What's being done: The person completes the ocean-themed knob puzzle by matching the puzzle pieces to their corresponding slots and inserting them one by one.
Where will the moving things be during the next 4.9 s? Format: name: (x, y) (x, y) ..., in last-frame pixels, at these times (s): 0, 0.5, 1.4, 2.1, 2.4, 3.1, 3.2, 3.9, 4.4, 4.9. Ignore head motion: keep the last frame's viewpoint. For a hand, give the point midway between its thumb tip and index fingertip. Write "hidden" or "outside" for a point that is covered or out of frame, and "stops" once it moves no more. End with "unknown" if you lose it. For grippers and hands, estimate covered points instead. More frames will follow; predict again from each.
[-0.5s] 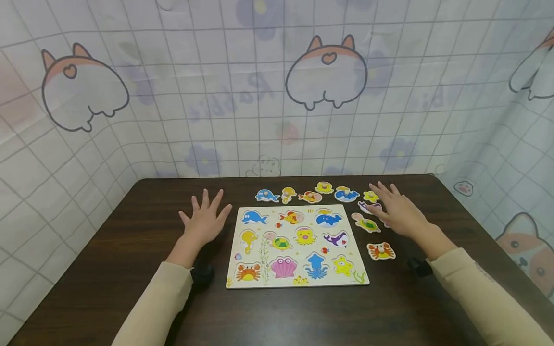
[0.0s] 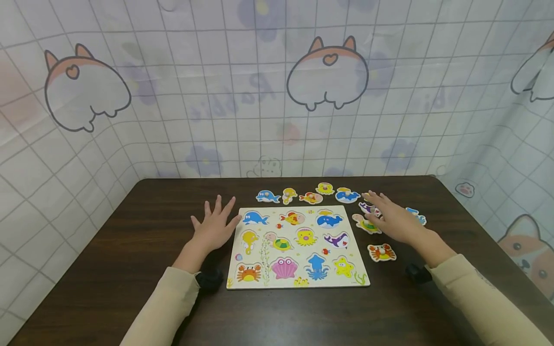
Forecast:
green and yellow turtle puzzle piece: (367, 224) (367, 224) (367, 225) (365, 221) (358, 219) (335, 221) (330, 223) (306, 231) (291, 234) (282, 240)
left hand: (238, 205) (244, 214) (244, 217) unknown
right hand: (359, 205) (359, 213) (358, 222) (356, 219) (349, 218) (330, 220) (327, 220) (303, 227) (288, 231) (278, 235)

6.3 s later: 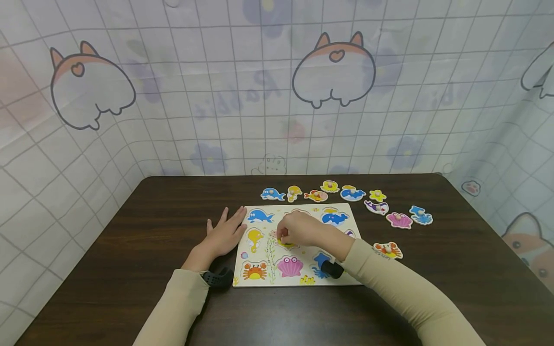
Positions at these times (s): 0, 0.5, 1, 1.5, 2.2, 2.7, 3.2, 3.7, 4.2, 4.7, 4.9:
orange crab puzzle piece: (388, 251) (388, 251) (388, 251) (388, 251) (388, 251) (387, 251) (386, 250) (382, 243) (359, 237) (327, 238) (318, 239)
right hand: (279, 238) (279, 238) (290, 231) (325, 233) (369, 237) (382, 246) (381, 249) (377, 243) (355, 236) (325, 237) (317, 239)

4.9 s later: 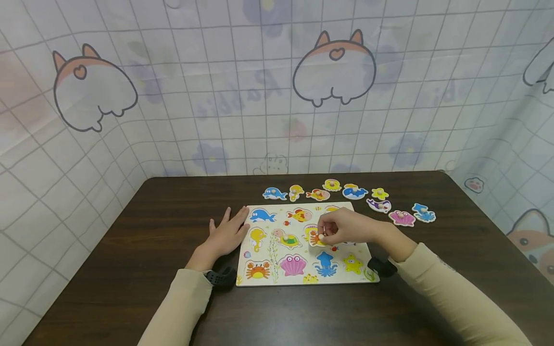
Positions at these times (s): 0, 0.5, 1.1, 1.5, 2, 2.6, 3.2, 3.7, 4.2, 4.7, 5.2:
orange crab puzzle piece: (321, 237) (296, 246) (271, 252) (262, 263) (259, 268) stops
right hand: (320, 238) (296, 245) (272, 251) (264, 260) (259, 264) (257, 267) (257, 266) (257, 267) (261, 259) (298, 228) (356, 200)

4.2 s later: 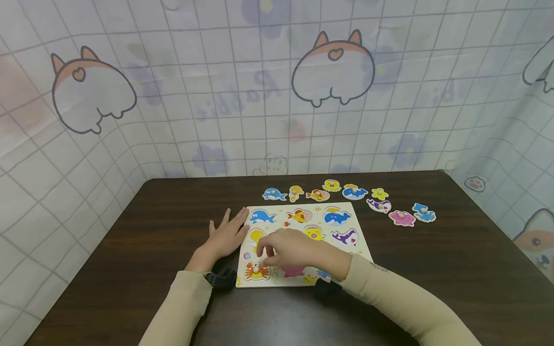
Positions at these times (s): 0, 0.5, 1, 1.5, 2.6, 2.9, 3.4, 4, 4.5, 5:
pink seashell puzzle piece: (402, 218) (402, 218) (402, 218) (402, 218) (402, 219) (399, 215) (382, 213) (352, 224) (331, 234) (316, 247)
right hand: (261, 260) (298, 229) (356, 200) (388, 201) (395, 216) (391, 212) (374, 210) (345, 221) (326, 230) (311, 244)

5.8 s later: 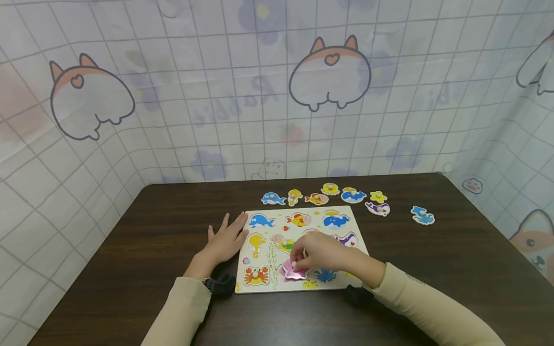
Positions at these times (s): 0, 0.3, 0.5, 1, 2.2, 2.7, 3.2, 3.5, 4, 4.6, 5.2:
right hand: (291, 263) (288, 266) (288, 266) (287, 267) (287, 267) (300, 244) (336, 212) (366, 197) (397, 192) (413, 204) (415, 211)

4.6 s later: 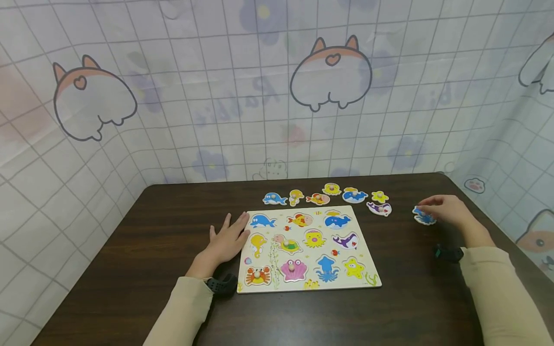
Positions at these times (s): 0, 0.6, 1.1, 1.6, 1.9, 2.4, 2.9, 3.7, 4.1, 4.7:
blue squid puzzle piece: (423, 215) (423, 215) (424, 213) (408, 209) (391, 212) (363, 221) (340, 234) (329, 260) (327, 266) (327, 269)
right hand: (414, 204) (417, 211) (417, 208) (401, 206) (384, 208) (355, 219) (334, 231) (324, 253) (322, 260) (323, 264)

